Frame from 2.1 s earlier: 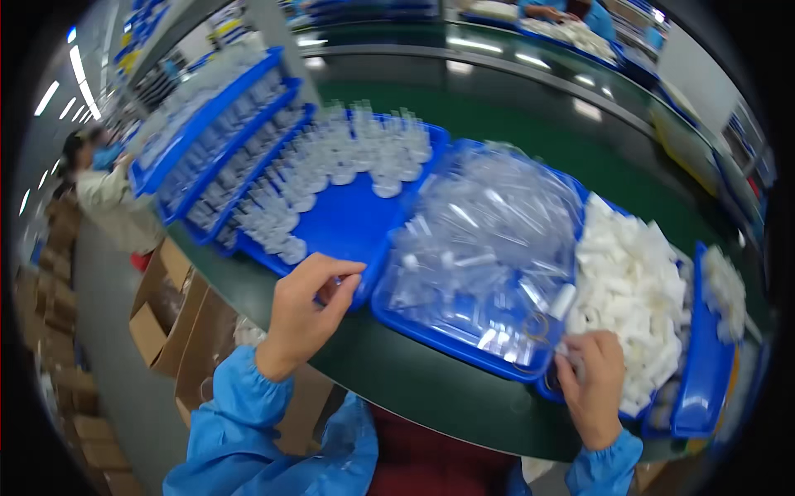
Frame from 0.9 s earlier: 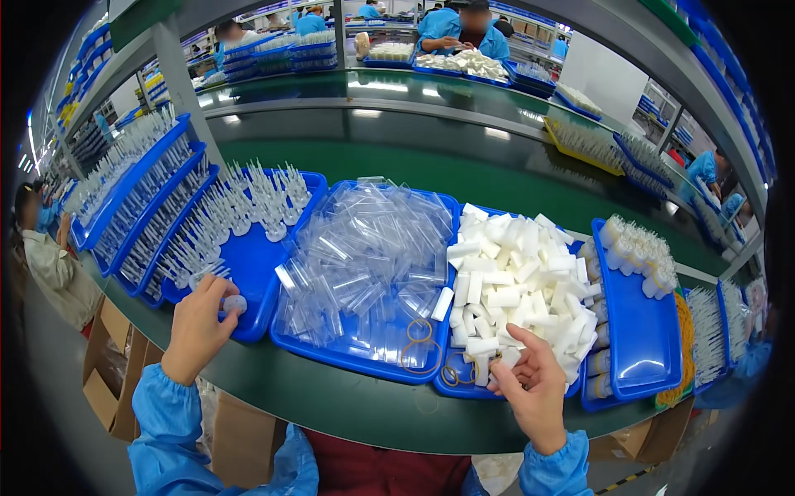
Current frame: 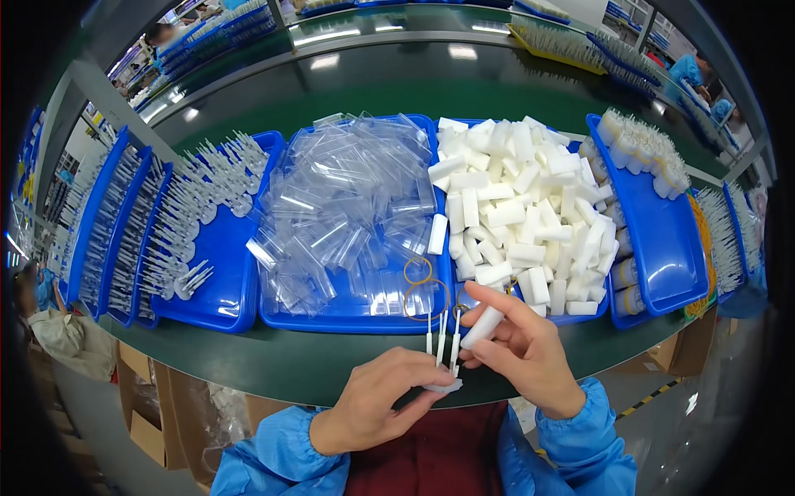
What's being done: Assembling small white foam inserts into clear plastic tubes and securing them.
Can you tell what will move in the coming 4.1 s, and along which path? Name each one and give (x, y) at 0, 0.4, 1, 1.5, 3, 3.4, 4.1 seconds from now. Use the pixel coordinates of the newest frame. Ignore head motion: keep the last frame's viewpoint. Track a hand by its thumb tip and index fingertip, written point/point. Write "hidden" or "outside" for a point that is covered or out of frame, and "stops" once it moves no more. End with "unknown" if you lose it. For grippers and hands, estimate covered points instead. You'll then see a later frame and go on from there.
white pronged plastic base: (442, 376) (453, 396) (431, 379) (436, 374) (446, 383) (441, 390) (431, 375)
white foam insert: (482, 327) (488, 322) (451, 359) (452, 356) (470, 374) (458, 373) (447, 359)
left hand: (438, 392)/(448, 376) (442, 414)/(457, 401) (423, 391)/(416, 378) (432, 387)/(439, 369) (433, 394)/(455, 377) (437, 402)/(434, 379) (434, 394)/(437, 382)
right hand: (475, 341)/(470, 291) (497, 314)/(487, 291) (480, 352)/(466, 322) (512, 279)/(505, 242) (483, 355)/(469, 330) (466, 374)/(454, 353) (493, 309)/(493, 284)

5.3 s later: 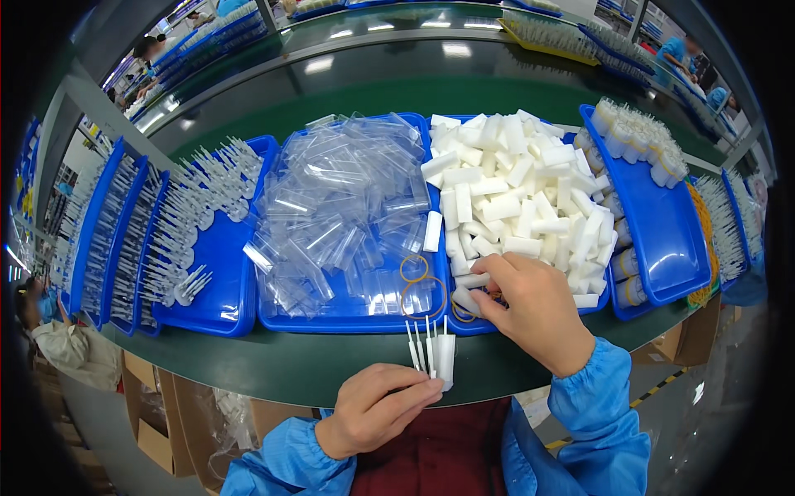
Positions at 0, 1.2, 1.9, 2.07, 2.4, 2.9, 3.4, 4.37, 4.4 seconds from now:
white pronged plastic base: (430, 376) (443, 384) (445, 382) (442, 376) (438, 373) (461, 383) (445, 378) stops
white foam insert: (445, 361) (444, 359) (444, 353) (434, 346) (428, 345) (445, 355) (435, 339) (431, 348) (431, 348)
white foam insert: (473, 280) (464, 350) (460, 367) (458, 355) (454, 354) (480, 366) (465, 367) (464, 357) (464, 358)
white foam insert: hidden hidden hidden (515, 256) (509, 259) (492, 296) (457, 358) (447, 347) (446, 347)
left hand: (433, 395)/(438, 383) (432, 407)/(452, 387) (434, 391)/(436, 376) (429, 386)/(436, 379) (425, 387)/(441, 378) (439, 405)/(466, 394) (432, 381)/(433, 374) (430, 391)/(454, 382) (428, 391)/(453, 382)
right hand: (479, 297)/(485, 278) (473, 324)/(458, 311) (464, 367)/(457, 338) (519, 278)/(511, 249) (515, 271)/(506, 243) (500, 287)/(484, 267) (475, 347)/(452, 335) (497, 331)/(501, 309) (489, 342)/(492, 320)

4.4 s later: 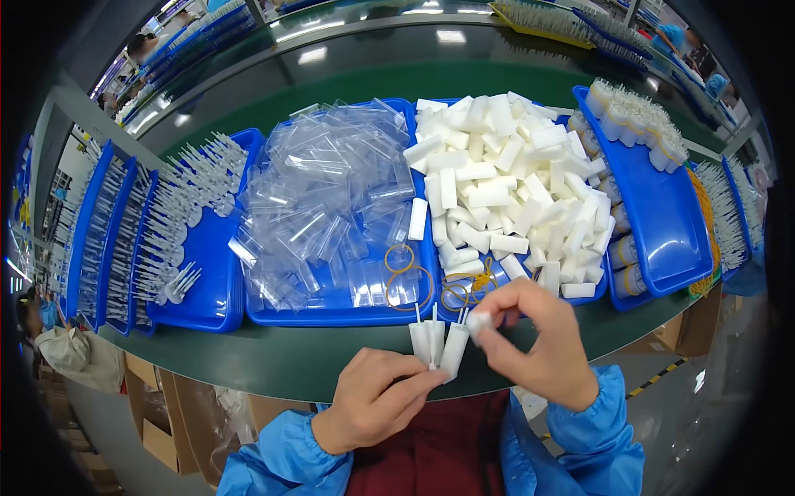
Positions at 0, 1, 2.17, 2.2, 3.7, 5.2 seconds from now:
white pronged plastic base: (435, 368) (434, 373) (373, 350) (373, 350) (387, 344) (402, 361)
white foam insert: (420, 341) (423, 339) (371, 322) (373, 322) (384, 317) (405, 337)
white foam insert: (455, 351) (451, 369) (394, 355) (396, 355) (406, 353) (426, 366)
white foam insert: (436, 340) hidden (385, 340) (387, 340) hidden hidden
white foam insert: (478, 324) (438, 357) (378, 349) (380, 349) (392, 340) (416, 360)
clear plastic tube: hidden hidden hidden hidden (426, 321) (427, 353)
left hand: (419, 385)/(443, 376) (414, 390)/(431, 375) (375, 360)/(374, 330) (377, 360)/(376, 329) (386, 351)/(389, 322) (402, 384)/(378, 345)
right hand: (479, 336)/(482, 312) (454, 360)/(439, 341) (462, 263)/(439, 240) (457, 261)/(431, 238) (439, 325)/(443, 284) (436, 360)/(439, 325)

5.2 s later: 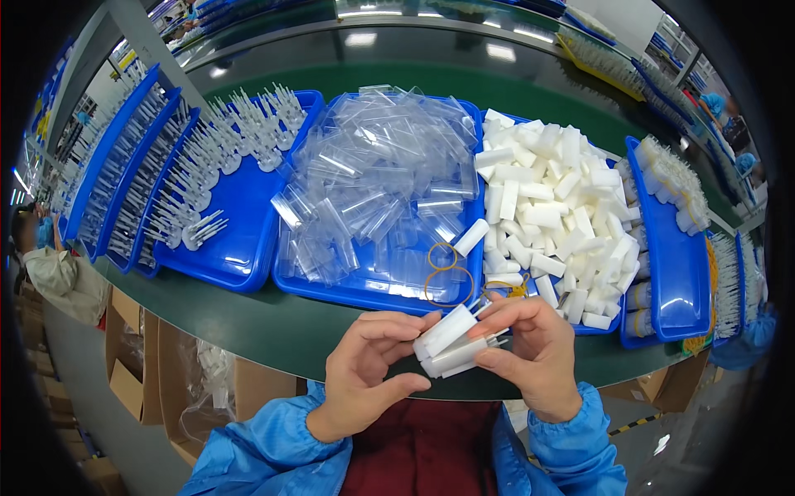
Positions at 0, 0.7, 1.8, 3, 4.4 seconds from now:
white pronged plastic base: (437, 355) (395, 344) (413, 339) (425, 344) (427, 353)
white foam insert: (445, 331) (410, 315) (418, 311) (433, 319) (440, 327)
white foam insert: (460, 363) (423, 351) (439, 347) (452, 356) (450, 366)
white foam insert: (451, 356) (400, 338) (417, 338) (428, 351) (434, 354)
clear plastic tube: (465, 351) (421, 347) (437, 347) hidden hidden
clear plastic tube: hidden (433, 222) (469, 324) (466, 340) (468, 351)
left hand: (429, 378)/(415, 335) (389, 369)/(394, 317) (418, 354)/(420, 320) (433, 366)/(430, 332) (432, 356)/(439, 334)
right hand: (472, 359)/(481, 325) (461, 243)/(450, 221) (459, 343)/(479, 295) (472, 337)/(483, 313) (480, 347)/(500, 331)

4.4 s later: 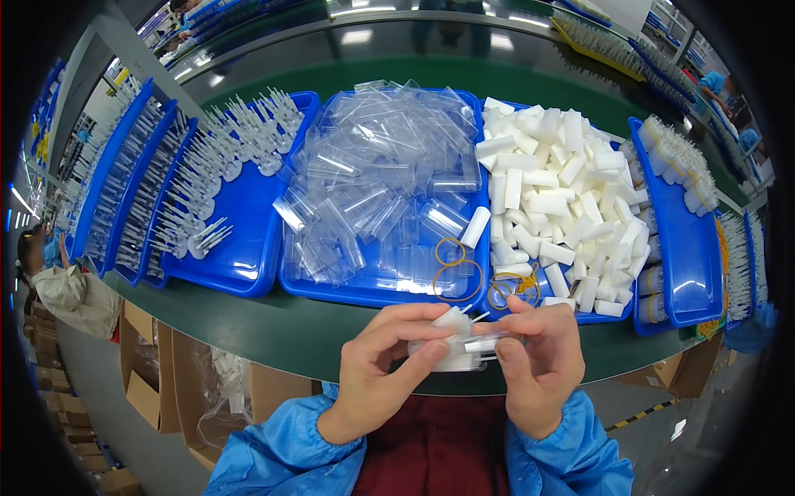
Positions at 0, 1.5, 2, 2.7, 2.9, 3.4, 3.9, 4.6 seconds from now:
white pronged plastic base: (437, 350) (463, 358) (375, 331) (382, 330) (394, 331) (418, 336) (420, 323) (441, 344)
white foam insert: (450, 322) (464, 330) (372, 302) (384, 304) (397, 305) (416, 313) (408, 300) (436, 320)
white foam insert: (445, 351) (473, 355) (376, 322) (391, 330) (399, 333) (428, 340) (435, 323) (449, 337)
clear plastic tube: (478, 346) (476, 346) (391, 317) hidden hidden hidden hidden hidden
clear plastic tube: hidden hidden hidden (434, 258) (439, 303) (456, 320) (446, 314) (453, 329)
left hand: (443, 353)/(448, 330) (447, 364)/(450, 322) (376, 338)/(368, 304) (392, 349)/(388, 315) (405, 349)/(401, 314) (422, 352)/(425, 324) (424, 345)/(421, 304) (432, 361)/(426, 310)
right hand: (491, 341)/(510, 324) (463, 368)/(473, 329) (422, 259)/(394, 223) (430, 268)/(442, 214) (442, 312)/(454, 265) (458, 324)/(472, 281) (456, 336)/(473, 267) (450, 354)/(457, 302)

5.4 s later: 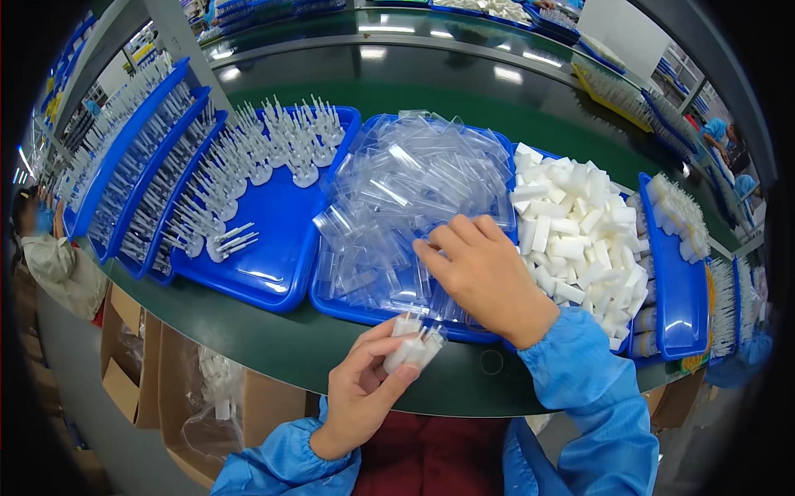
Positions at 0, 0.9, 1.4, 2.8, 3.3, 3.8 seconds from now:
white pronged plastic base: (406, 356) (438, 360) (450, 361) (473, 377) (397, 362) (404, 362)
white foam insert: (405, 327) (440, 338) (449, 336) (467, 354) (397, 333) (404, 340)
white foam insert: (407, 355) (444, 364) (455, 364) (484, 372) (400, 356) (409, 365)
clear plastic tube: hidden (481, 347) (488, 350) (487, 365) (413, 351) (427, 358)
left hand: (414, 371)/(411, 337) (442, 377)/(447, 345) (450, 373)/(457, 343) (457, 383)/(454, 333) (401, 373)/(398, 340) (411, 381)/(410, 345)
right hand: (445, 269)/(426, 243) (488, 337)/(489, 303) (505, 353)/(503, 320) (467, 383)/(490, 330) (452, 313)/(429, 281) (451, 294)/(464, 254)

